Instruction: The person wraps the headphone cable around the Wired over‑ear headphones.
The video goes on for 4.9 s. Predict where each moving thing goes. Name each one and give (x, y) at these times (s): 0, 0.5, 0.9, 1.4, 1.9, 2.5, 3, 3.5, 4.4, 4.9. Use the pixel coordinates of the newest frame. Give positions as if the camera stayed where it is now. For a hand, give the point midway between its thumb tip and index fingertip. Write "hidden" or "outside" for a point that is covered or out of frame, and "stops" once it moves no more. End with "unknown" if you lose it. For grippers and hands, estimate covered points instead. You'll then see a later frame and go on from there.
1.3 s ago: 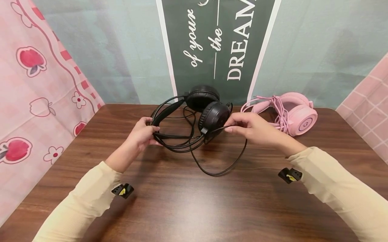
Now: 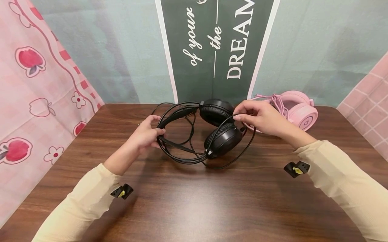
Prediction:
black wired over-ear headphones: (201, 131) (199, 136) (200, 150) (204, 155) (215, 158) (206, 125) (194, 108) (185, 103) (175, 99) (167, 96)
left hand: (165, 125) (165, 125) (167, 132) (172, 133) (182, 130) (170, 121) (159, 118) (151, 116) (143, 117) (136, 118)
right hand: (239, 118) (247, 121) (256, 120) (261, 106) (249, 110) (253, 116) (265, 119) (265, 122) (269, 134) (275, 134)

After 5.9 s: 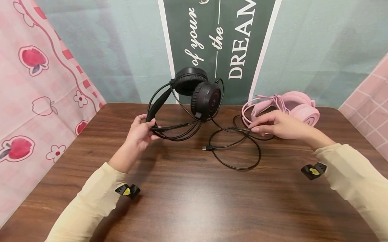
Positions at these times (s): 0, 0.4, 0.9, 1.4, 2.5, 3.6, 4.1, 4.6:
black wired over-ear headphones: (186, 104) (193, 105) (199, 111) (203, 118) (212, 137) (210, 139) stops
left hand: (154, 117) (160, 117) (165, 118) (170, 119) (177, 126) (173, 129) stops
right hand: (257, 131) (245, 132) (238, 123) (235, 115) (250, 108) (265, 106) (268, 103) (273, 103)

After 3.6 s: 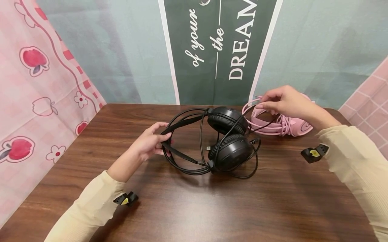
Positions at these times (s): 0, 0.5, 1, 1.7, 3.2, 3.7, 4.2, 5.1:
black wired over-ear headphones: (210, 141) (210, 141) (210, 142) (215, 149) (202, 120) (181, 96) (177, 95) (179, 98)
left hand: (173, 130) (174, 132) (173, 132) (179, 134) (162, 123) (150, 120) stops
right hand: (265, 108) (268, 105) (273, 105) (258, 96) (269, 114) (274, 118) (272, 124) (256, 142)

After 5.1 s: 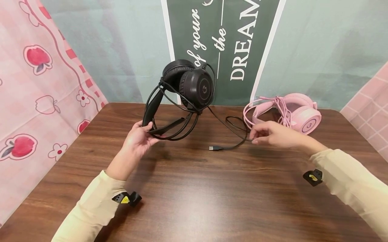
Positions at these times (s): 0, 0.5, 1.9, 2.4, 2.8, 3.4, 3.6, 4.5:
black wired over-ear headphones: (181, 98) (187, 104) (198, 116) (202, 125) (207, 128) (212, 130) (213, 132) (214, 136)
left hand: (150, 121) (155, 122) (168, 121) (170, 125) (172, 127) (177, 128) (178, 130) (178, 132)
right hand: (258, 142) (251, 150) (233, 119) (238, 126) (242, 117) (251, 103) (253, 104) (269, 94)

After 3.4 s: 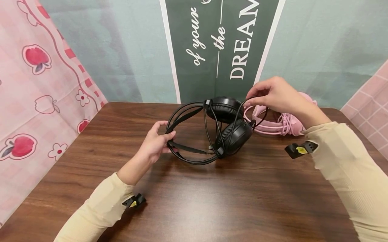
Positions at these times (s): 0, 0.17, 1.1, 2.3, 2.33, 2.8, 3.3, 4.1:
black wired over-ear headphones: (211, 130) (212, 131) (213, 135) (222, 148) (222, 149) (227, 152) (223, 147) (208, 124)
left hand: (176, 128) (177, 129) (177, 132) (188, 137) (189, 137) (191, 139) (185, 135) (168, 125)
right hand: (250, 103) (252, 104) (269, 93) (250, 95) (250, 96) (249, 105) (254, 106) (268, 105)

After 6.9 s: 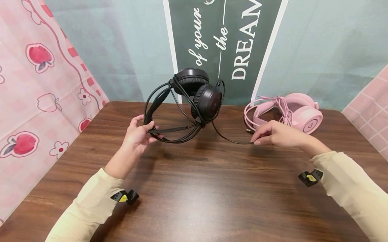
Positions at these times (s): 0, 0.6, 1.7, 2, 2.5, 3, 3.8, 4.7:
black wired over-ear headphones: (185, 105) (198, 117) (209, 129) (213, 133) (216, 144) (222, 149) (227, 153) (193, 123)
left hand: (152, 118) (165, 121) (177, 125) (180, 128) (183, 134) (189, 137) (192, 139) (165, 121)
right hand: (258, 143) (250, 146) (245, 136) (246, 135) (258, 120) (253, 117) (254, 119) (267, 135)

